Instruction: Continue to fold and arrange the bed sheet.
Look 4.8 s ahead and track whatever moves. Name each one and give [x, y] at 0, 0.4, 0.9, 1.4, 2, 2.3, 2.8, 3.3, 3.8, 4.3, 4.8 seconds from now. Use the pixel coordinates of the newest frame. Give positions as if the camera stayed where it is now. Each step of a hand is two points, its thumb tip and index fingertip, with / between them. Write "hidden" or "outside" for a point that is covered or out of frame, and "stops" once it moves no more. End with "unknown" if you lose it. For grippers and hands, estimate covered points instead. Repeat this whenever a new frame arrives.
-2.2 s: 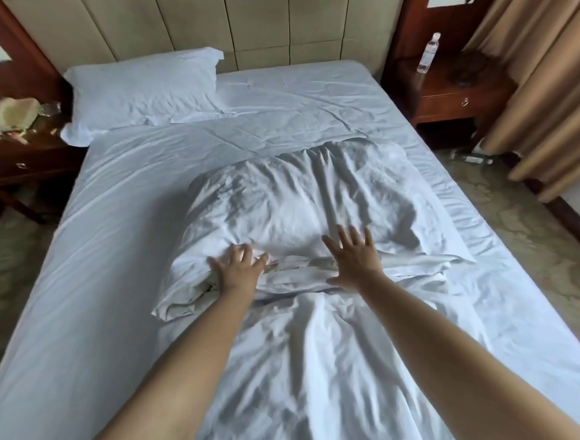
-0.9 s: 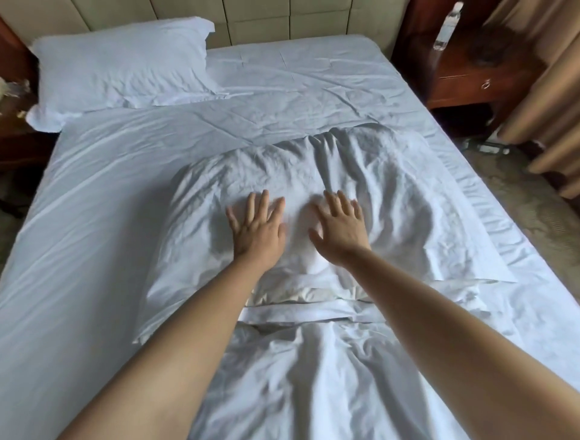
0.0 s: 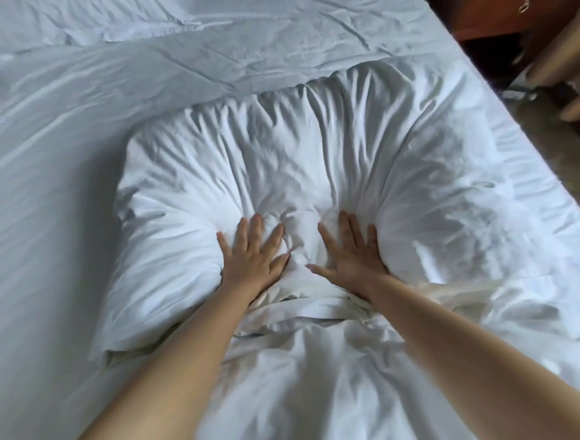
white duvet: [313, 308] [315, 299] [317, 290] [321, 293] [326, 301] [326, 301] [326, 301] [326, 301] [330, 290] [330, 294] [354, 336]
left hand: [285, 248]/[277, 225] [280, 257]/[277, 225] [294, 249]/[268, 227] [288, 300]/[274, 258] outside/[270, 374] outside outside outside outside outside outside
right hand: [309, 264]/[319, 219] [310, 268]/[314, 219] [332, 243]/[358, 211] [313, 300]/[337, 250] outside/[361, 357] outside outside outside outside outside outside

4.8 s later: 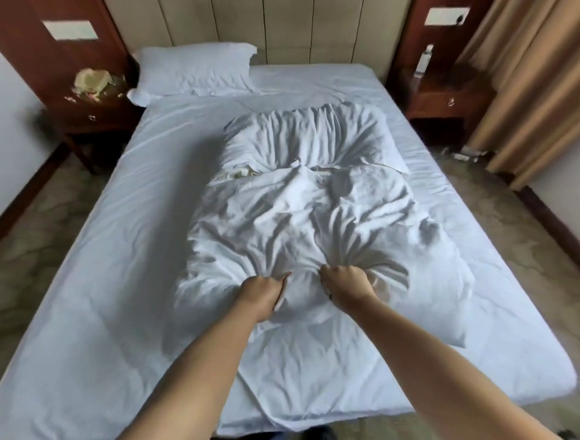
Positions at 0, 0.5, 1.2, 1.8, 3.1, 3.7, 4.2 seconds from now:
white duvet: [317, 204] [312, 187] [315, 215] stops
left hand: [271, 295]/[289, 265] [272, 194]/[279, 181] [274, 304]/[287, 295] [235, 234]/[246, 219] [44, 209]/[79, 190] outside [30, 156]/[60, 149]
right hand: [326, 281]/[328, 274] [330, 186]/[324, 177] [321, 289]/[318, 286] [277, 227]/[275, 207] [99, 225]/[111, 196] outside/[8, 188] [65, 186]/[86, 174]

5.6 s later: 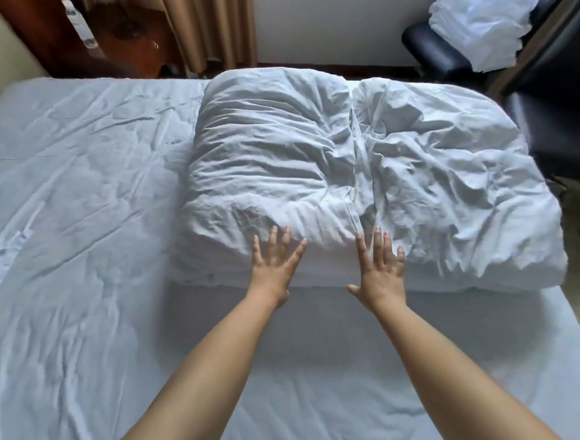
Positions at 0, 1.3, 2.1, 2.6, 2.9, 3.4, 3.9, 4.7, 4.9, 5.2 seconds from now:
white duvet: [367, 177] [359, 190] [387, 279] [398, 319] [396, 317] [381, 312] [396, 315] [396, 336] stops
left hand: [283, 284]/[301, 234] [323, 258]/[320, 267] [339, 432]/[347, 414] outside outside outside/[456, 432] outside outside outside outside
right hand: [345, 283]/[364, 228] [390, 263]/[384, 269] [449, 401]/[431, 373] outside outside outside/[501, 432] outside outside outside outside

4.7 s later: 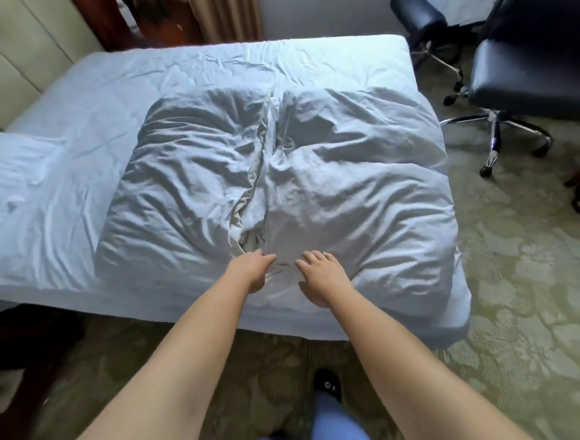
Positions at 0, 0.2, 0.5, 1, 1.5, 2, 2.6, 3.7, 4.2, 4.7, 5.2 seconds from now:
white duvet: [285, 191] [285, 191] [285, 191] [285, 191] [269, 202] [264, 197] [264, 169] [356, 167] [353, 160] [366, 139] [462, 70]
left hand: [257, 271]/[276, 254] [236, 246]/[253, 231] [181, 211]/[198, 201] [150, 177]/[158, 164] [154, 185]/[137, 178] [154, 187]/[139, 194] [154, 113]/[146, 115] [369, 100]/[365, 97] [364, 111]/[354, 112] [376, 123]/[361, 126] [446, 53]/[420, 63]
right hand: [299, 275]/[296, 259] [285, 256]/[281, 233] [230, 211]/[227, 193] [164, 171]/[165, 161] [162, 189]/[169, 170] [165, 189]/[173, 171] [198, 147]/[209, 131] [386, 150]/[374, 122] [386, 85]/[353, 59] [374, 104]/[371, 98] [441, 2]/outside

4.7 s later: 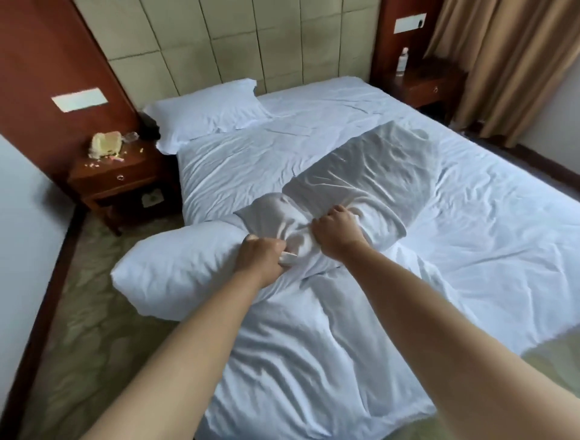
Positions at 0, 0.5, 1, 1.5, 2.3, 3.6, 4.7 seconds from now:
white duvet: [304, 268] [329, 295] [355, 389] [344, 360] [344, 330] [325, 340] [344, 318]
left hand: [288, 258]/[282, 249] [246, 242]/[252, 235] outside [299, 431]/[306, 384] [279, 302]/[285, 287] [340, 328]/[317, 308] [371, 233]/[359, 226]
right hand: [330, 251]/[330, 244] [355, 218]/[349, 213] outside/[385, 423] outside/[387, 424] [334, 281]/[328, 264] [374, 319]/[372, 291] [389, 214]/[400, 216]

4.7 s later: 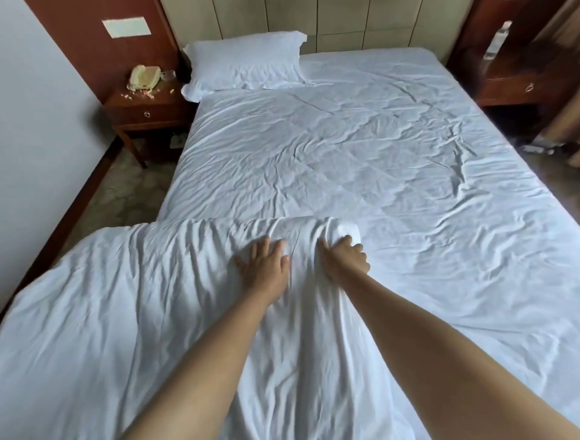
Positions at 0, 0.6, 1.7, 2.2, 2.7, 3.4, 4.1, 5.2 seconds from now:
white duvet: [208, 336] [233, 310] [180, 388] [175, 390] [196, 360] [217, 309] [146, 336] [111, 369]
left hand: [285, 254]/[283, 240] [280, 238]/[271, 228] [286, 366]/[288, 331] [221, 409]/[232, 360] [156, 366]/[174, 330] [109, 253]/[105, 244] [82, 262]/[91, 265] [19, 370]/[39, 372]
right hand: [325, 238]/[346, 243] [371, 230]/[368, 244] [356, 363]/[368, 369] [327, 385]/[331, 348] [204, 361]/[217, 329] [131, 253]/[161, 234] [74, 284]/[115, 282] [23, 390]/[57, 392]

